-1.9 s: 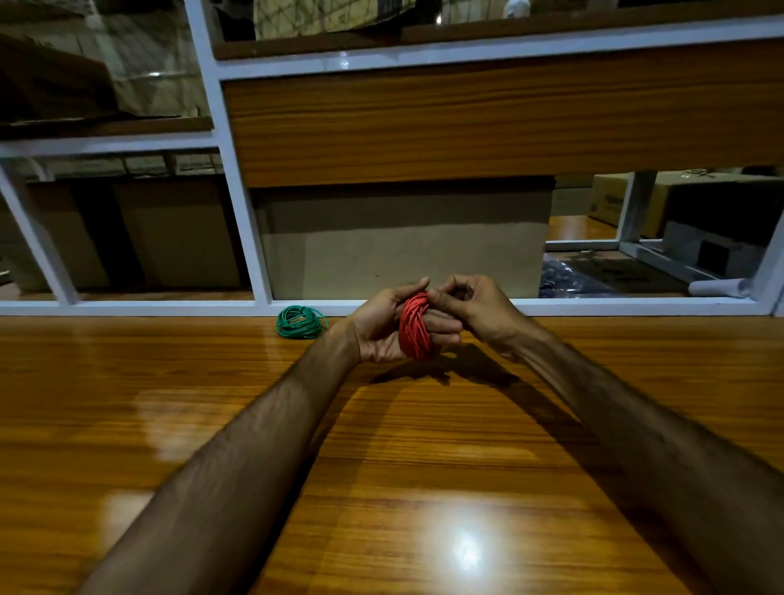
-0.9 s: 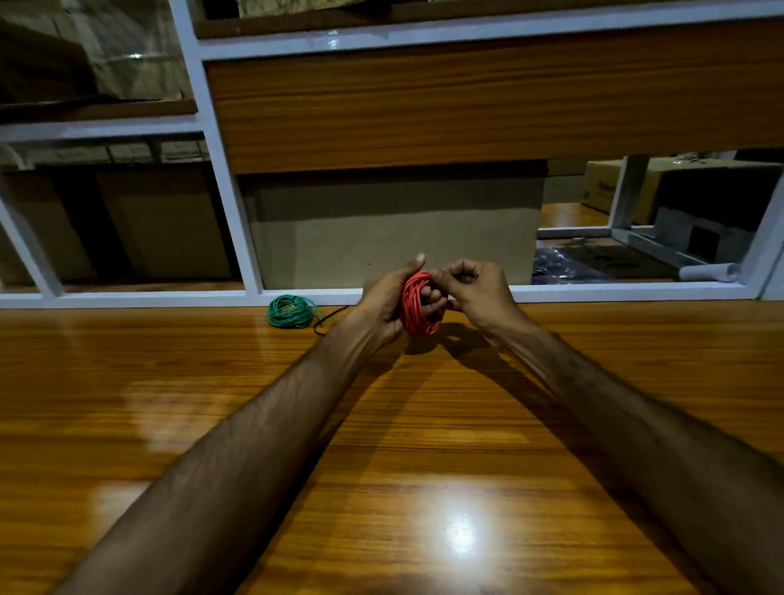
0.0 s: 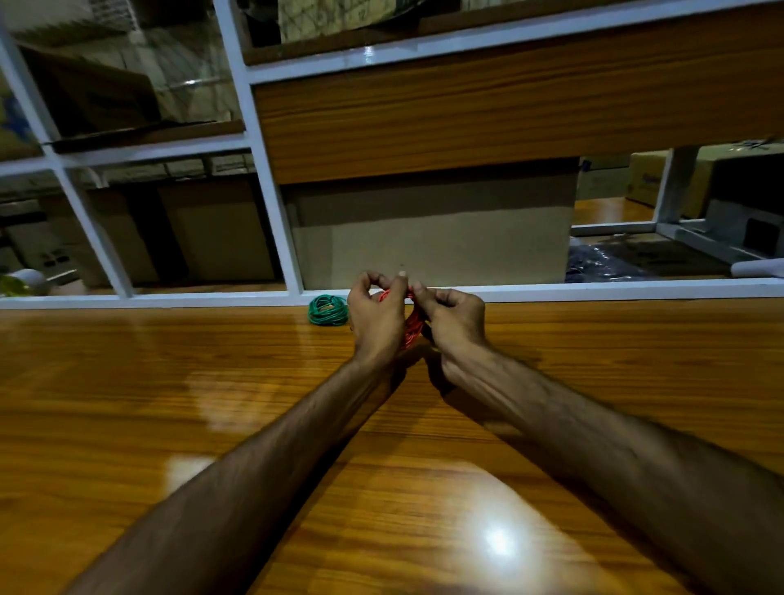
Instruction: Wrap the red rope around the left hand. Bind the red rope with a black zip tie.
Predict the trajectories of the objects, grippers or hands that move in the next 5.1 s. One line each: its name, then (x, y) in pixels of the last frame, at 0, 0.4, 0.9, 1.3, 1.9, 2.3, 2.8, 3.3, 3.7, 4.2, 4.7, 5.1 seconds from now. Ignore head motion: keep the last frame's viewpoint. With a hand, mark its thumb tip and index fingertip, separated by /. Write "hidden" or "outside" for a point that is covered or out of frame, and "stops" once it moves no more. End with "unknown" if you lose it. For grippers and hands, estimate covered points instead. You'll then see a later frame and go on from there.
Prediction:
red rope coil: (407, 323) (382, 329) (375, 331) (374, 321) (365, 324) (344, 318) (307, 328) (310, 329) (353, 332) (382, 338) stops
black zip tie: (359, 318) (359, 318) (359, 318) (359, 318) (359, 318) (359, 318) (359, 318) (360, 321) (415, 345) (432, 357) (432, 375) (423, 370)
left hand: (402, 271)/(396, 286) (369, 280)/(368, 296) (350, 280)/(359, 300) (350, 282)/(354, 300) (352, 295)/(343, 304) (328, 289)/(319, 297) (294, 298)/(285, 308) (297, 299)/(287, 312) (343, 300)/(331, 307) (374, 303)/(363, 311) stops
right hand: (410, 283)/(410, 298) (388, 309)/(392, 317) (386, 308)/(392, 322) (392, 305)/(395, 322) (390, 316)/(387, 326) (402, 318)/(401, 327) (380, 321)/(381, 319) (359, 327)/(366, 334) (406, 333)/(405, 333) (423, 359)/(421, 346) (435, 369)/(420, 361) (423, 362)/(425, 368)

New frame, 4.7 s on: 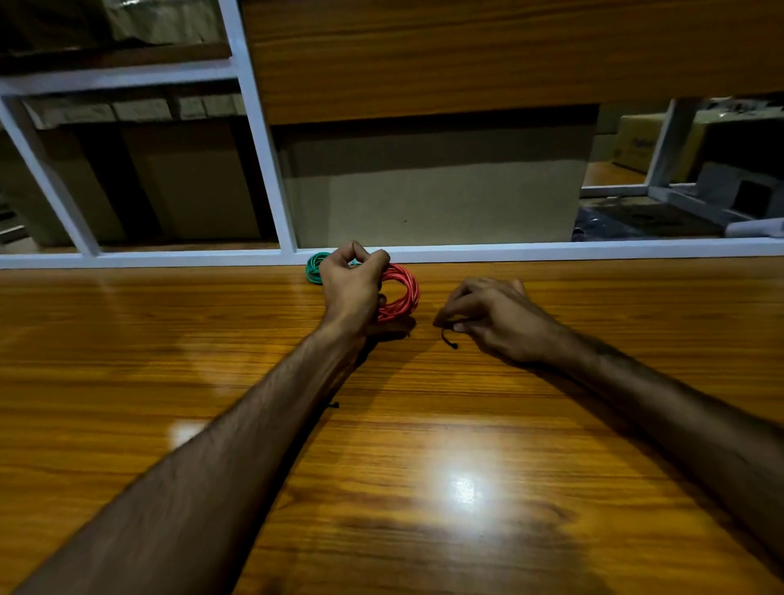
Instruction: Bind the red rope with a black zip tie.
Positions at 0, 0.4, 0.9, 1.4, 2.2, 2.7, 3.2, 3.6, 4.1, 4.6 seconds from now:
red rope coil: (396, 293) (396, 294) (394, 293) (397, 293) (403, 296) (410, 298) (411, 298) (411, 298) (408, 290) (407, 286)
black zip tie: (445, 334) (437, 328) (459, 286) (423, 284) (418, 290) (419, 289) (418, 292) (416, 292) (454, 280) (456, 282)
left hand: (385, 257)/(375, 264) (390, 256)/(378, 263) (383, 252)/(372, 263) (387, 253)/(377, 261) (392, 259)/(384, 269) (395, 265)/(389, 271) (392, 263)/(386, 271) (390, 261)/(386, 270) (382, 257)/(382, 266) (381, 254)/(381, 262)
right hand: (454, 327)/(437, 318) (442, 319)/(445, 325) (455, 288)/(451, 281) (437, 290)/(432, 270) (420, 293)/(416, 269) (418, 291)/(427, 260) (426, 296)/(420, 271) (422, 294)/(419, 268) (421, 276)/(457, 257) (416, 274)/(439, 265)

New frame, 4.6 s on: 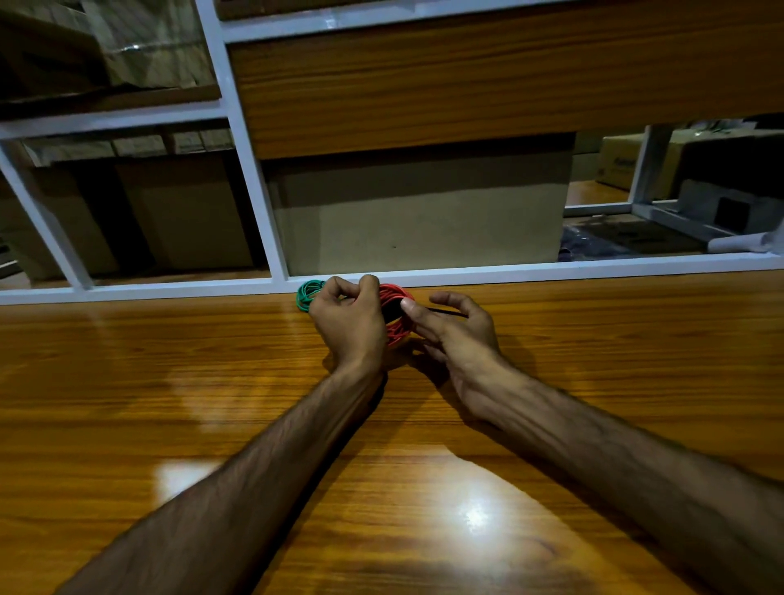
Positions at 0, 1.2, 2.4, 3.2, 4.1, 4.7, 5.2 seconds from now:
red rope coil: (394, 314) (402, 317) (411, 332) (419, 333) (422, 334) stops
black zip tie: (441, 310) (442, 301) (434, 295) (440, 282) (424, 288) stops
left hand: (368, 283)/(368, 292) (377, 274)/(383, 292) (420, 285)/(420, 301) (416, 290)/(420, 297) (416, 288)/(417, 303) (420, 292)/(421, 300) (420, 294)/(422, 295)
right hand: (401, 303)/(425, 293) (406, 302)/(415, 288) (412, 312)/(426, 287) (433, 287)/(420, 293) (426, 292)/(425, 299) stops

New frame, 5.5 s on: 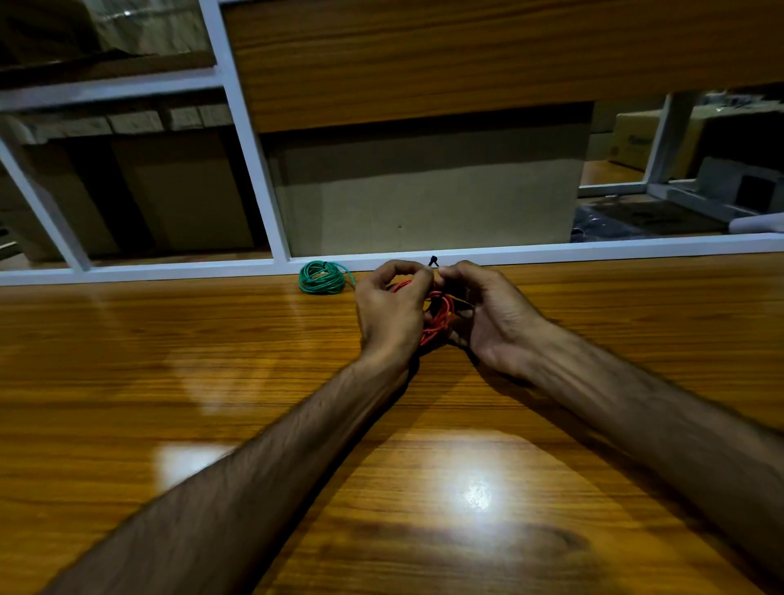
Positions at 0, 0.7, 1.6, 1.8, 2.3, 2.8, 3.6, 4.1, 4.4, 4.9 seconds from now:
black zip tie: (435, 264) (437, 263) (438, 263) (437, 264) (439, 264) (438, 264) (442, 265) (440, 266) (451, 270) (450, 265)
left hand: (431, 277)/(432, 275) (431, 270)/(431, 270) (430, 271)/(431, 273) (431, 273)/(431, 273) (432, 269)/(432, 271) (433, 270)/(432, 271) (441, 269)/(438, 269) (435, 271)/(435, 272) (445, 274)/(445, 277) (445, 268)/(448, 274)
right hand: (437, 271)/(433, 279) (440, 273)/(438, 280) (442, 271)/(441, 283) (440, 272)/(441, 284) (443, 273)/(443, 284) (443, 273)/(442, 284) (444, 272)/(436, 278) (436, 264)/(436, 264) (450, 264)/(451, 263) (448, 256)/(448, 259)

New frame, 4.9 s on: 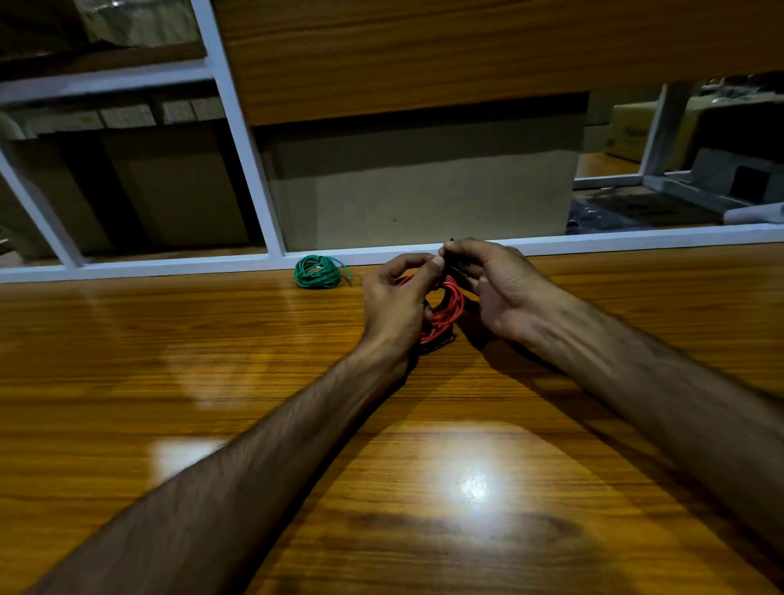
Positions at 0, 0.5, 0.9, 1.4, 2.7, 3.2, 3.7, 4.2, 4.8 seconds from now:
red rope coil: (440, 309) (435, 304) (432, 304) (433, 307) (449, 309) (442, 316) (406, 296) (395, 289) (385, 269)
black zip tie: (445, 258) (445, 260) (448, 260) (452, 258) (472, 263) (454, 269) (414, 246) (402, 242) (394, 242)
left hand: (440, 261)/(443, 267) (428, 254)/(438, 267) (424, 251)/(432, 271) (429, 252)/(435, 273) (464, 278)/(455, 283) (449, 269)/(444, 283) (381, 256)/(406, 266) (359, 249)/(393, 265) (259, 237)/(296, 255)
right hand: (443, 248)/(443, 251) (448, 251)/(451, 243) (465, 238)/(454, 243) (469, 230)/(458, 236) (482, 260)/(477, 248) (462, 266)/(454, 268) (442, 268)/(426, 277) (422, 272)/(407, 264) (404, 256)/(402, 262)

